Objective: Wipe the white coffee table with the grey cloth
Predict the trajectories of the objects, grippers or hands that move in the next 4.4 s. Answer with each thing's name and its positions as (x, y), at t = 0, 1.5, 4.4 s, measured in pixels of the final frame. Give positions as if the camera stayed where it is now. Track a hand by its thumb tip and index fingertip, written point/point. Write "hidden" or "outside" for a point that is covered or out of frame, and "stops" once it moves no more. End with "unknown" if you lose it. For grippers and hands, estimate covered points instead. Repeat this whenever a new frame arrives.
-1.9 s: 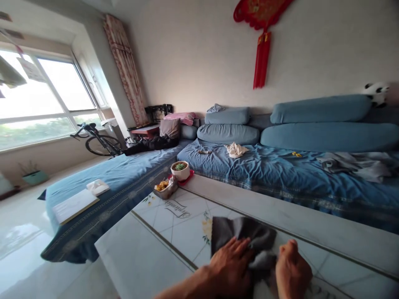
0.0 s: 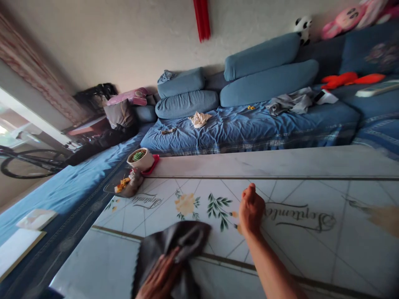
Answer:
grey cloth: (170, 256) (215, 231) (156, 265)
left hand: (166, 285)/(180, 261) (225, 252)/(231, 222) (178, 273)/(183, 256)
right hand: (252, 183)/(245, 202) (251, 187)/(245, 200) outside/(261, 292)

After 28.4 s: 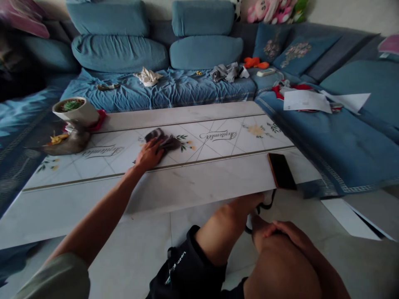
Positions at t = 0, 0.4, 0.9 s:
grey cloth: (160, 143) (164, 149) (197, 171)
left hand: (162, 149)/(161, 140) (162, 155)/(164, 148) (194, 181)/(204, 169)
right hand: (272, 218)/(267, 239) (266, 213)/(263, 233) (277, 216)/(275, 238)

